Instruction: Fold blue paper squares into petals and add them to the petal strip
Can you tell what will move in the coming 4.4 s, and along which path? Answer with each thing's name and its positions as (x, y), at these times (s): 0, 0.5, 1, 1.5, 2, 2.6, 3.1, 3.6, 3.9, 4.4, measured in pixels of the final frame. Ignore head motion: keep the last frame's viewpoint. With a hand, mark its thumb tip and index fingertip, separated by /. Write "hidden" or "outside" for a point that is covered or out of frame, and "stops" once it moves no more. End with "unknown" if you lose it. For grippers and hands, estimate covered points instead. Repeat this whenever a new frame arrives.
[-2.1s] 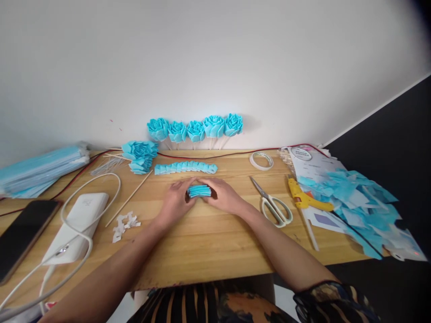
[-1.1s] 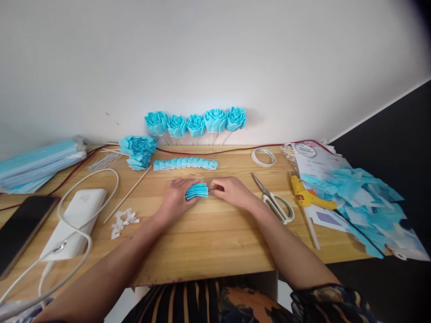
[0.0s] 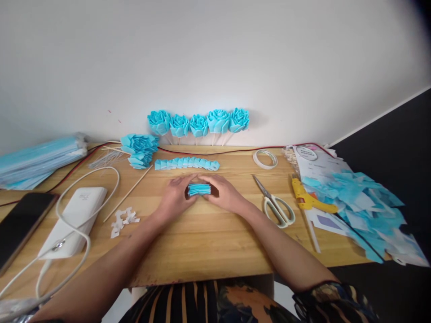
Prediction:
left hand: (194, 193)/(198, 175) (198, 191)/(199, 187) (197, 188)/(197, 191) (195, 191)/(198, 187) (197, 191)/(198, 189) (196, 191)/(193, 192) (197, 191)/(197, 187) stops
right hand: (205, 195)/(197, 178) (208, 192)/(201, 176) (208, 192)/(202, 174) (206, 193)/(198, 183) (204, 195)/(199, 182) (199, 206)/(190, 183) (209, 194)/(200, 183) (202, 202)/(198, 171) (208, 189)/(200, 176) (210, 191)/(204, 187)

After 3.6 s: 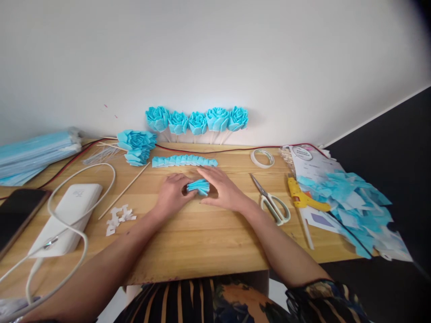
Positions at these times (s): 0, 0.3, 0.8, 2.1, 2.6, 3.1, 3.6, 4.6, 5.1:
stack of blue paper squares: (198, 187) (198, 185) (198, 186) (219, 185) (230, 175) (233, 174) (239, 174) stops
strip of blue petals: (185, 161) (185, 161) (185, 161) (185, 161) (185, 161) (185, 161) (185, 161) (178, 168) (181, 177)
left hand: (196, 189)/(194, 187) (195, 187)/(194, 189) (192, 187)/(194, 187) (198, 184)/(199, 192) (199, 187)/(201, 193) (200, 188)/(200, 194) (202, 189)/(199, 198) (203, 193)/(203, 200) (144, 182)/(149, 184)
right hand: (201, 200)/(197, 168) (206, 187)/(199, 174) (208, 188)/(202, 185) (219, 180)/(220, 184) (232, 172)/(233, 169) (238, 169)/(232, 171) (247, 159)/(240, 154) (202, 180)/(194, 165) (203, 188)/(195, 167)

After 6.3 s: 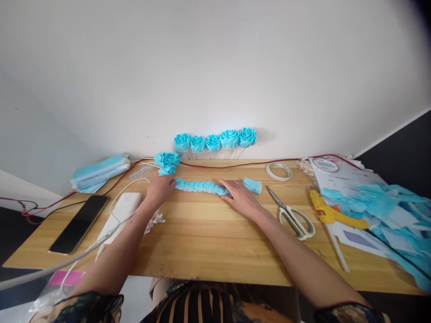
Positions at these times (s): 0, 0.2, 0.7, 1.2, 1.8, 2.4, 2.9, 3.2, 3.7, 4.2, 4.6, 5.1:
thin wooden stick: (166, 185) (166, 185) (165, 186) (165, 187) (216, 224) (211, 221) stops
left hand: (174, 182)/(173, 186) (171, 180)/(170, 186) (160, 186)/(160, 190) (160, 189)/(160, 193) (216, 221)/(214, 228) (203, 182)/(203, 181) (209, 182)/(206, 185) (207, 180)/(205, 184) (205, 177)/(204, 181) (205, 176)/(207, 178) (206, 181)/(210, 176) (209, 181)/(213, 178)
right hand: (223, 196)/(217, 180) (223, 196)/(217, 180) (222, 196)/(217, 181) (222, 197)/(216, 182) (221, 200)/(216, 181) (219, 199)/(214, 180) (232, 185)/(224, 180) (232, 185)/(224, 179) (228, 183)/(224, 175) (226, 190)/(223, 176) stops

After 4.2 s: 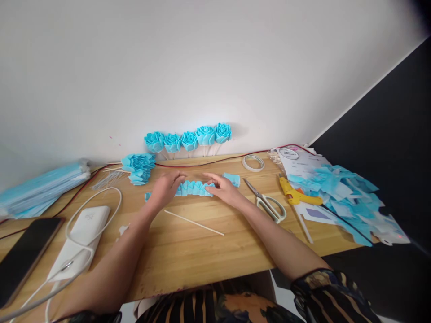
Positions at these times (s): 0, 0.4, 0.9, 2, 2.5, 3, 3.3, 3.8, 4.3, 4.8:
strip of blue petals: (181, 188) (183, 190) (184, 191) (185, 192) (183, 191) (170, 190) stops
left hand: (184, 176)/(186, 179) (185, 182)/(189, 176) (188, 182)/(193, 178) (183, 179)/(189, 176) (165, 187)/(173, 182) (160, 170)/(170, 163) (185, 193)/(194, 190) (222, 230)/(228, 232) (209, 199)/(206, 180) (196, 194)/(197, 183)
right hand: (207, 188)/(202, 174) (206, 186)/(202, 174) (205, 186)/(203, 173) (204, 191)/(199, 177) (204, 188)/(200, 178) (207, 171)/(199, 159) (240, 174)/(233, 167) (236, 180)/(230, 177) (212, 187)/(206, 189) (204, 194)/(199, 178)

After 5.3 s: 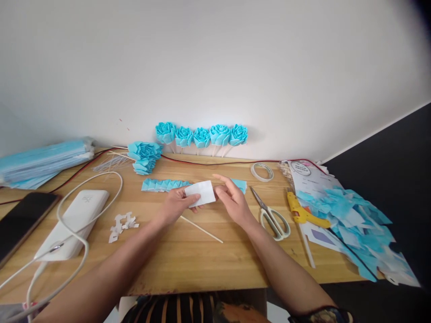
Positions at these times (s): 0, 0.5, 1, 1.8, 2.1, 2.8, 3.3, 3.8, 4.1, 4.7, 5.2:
thin wooden stick: (199, 228) (199, 228) (199, 228) (199, 228) (199, 228) (210, 247) (244, 230) (246, 250) stops
blue and white paper square: (200, 194) (199, 192) (201, 191) (208, 191) (219, 188) (228, 177) (241, 172) (205, 193) (191, 194) (197, 196) (198, 197)
left hand: (204, 194)/(203, 196) (204, 195)/(203, 195) (204, 193)/(206, 193) (201, 197)/(202, 180) (195, 190)/(197, 177) (208, 235)/(205, 236) (237, 212)/(243, 209) (204, 193)/(208, 192) (190, 193)/(193, 194) (198, 203)/(200, 198) (201, 205)/(204, 196)
right hand: (217, 189)/(212, 176) (210, 199)/(204, 197) (210, 194)/(211, 196) (210, 197)/(210, 174) (216, 188)/(214, 188) (228, 179)/(228, 180) (242, 175)/(240, 176) (212, 193)/(210, 182) (222, 198)/(204, 190) (208, 204)/(200, 206) (205, 205)/(206, 205)

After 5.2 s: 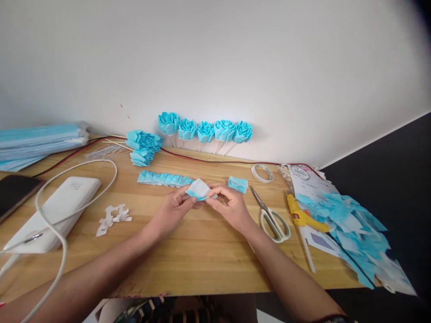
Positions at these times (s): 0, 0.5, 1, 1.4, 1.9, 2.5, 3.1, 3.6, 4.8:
blue and white paper square: (199, 190) (199, 191) (205, 191) (206, 199) (206, 207) (203, 207) (203, 205) (204, 202) (202, 192)
left hand: (203, 198)/(206, 190) (204, 201)/(201, 184) (201, 198)/(200, 182) (203, 202)/(198, 213) (205, 202)/(200, 214) (205, 199)/(200, 211) (203, 198)/(196, 213) (200, 197)/(201, 205) (201, 197)/(200, 207)
right hand: (206, 199)/(207, 200) (206, 198)/(205, 181) (205, 200)/(204, 196) (206, 199)/(203, 190) (210, 201)/(205, 202) (213, 202)/(204, 203) (206, 201)/(202, 192) (201, 208)/(199, 186) (205, 200)/(207, 200)

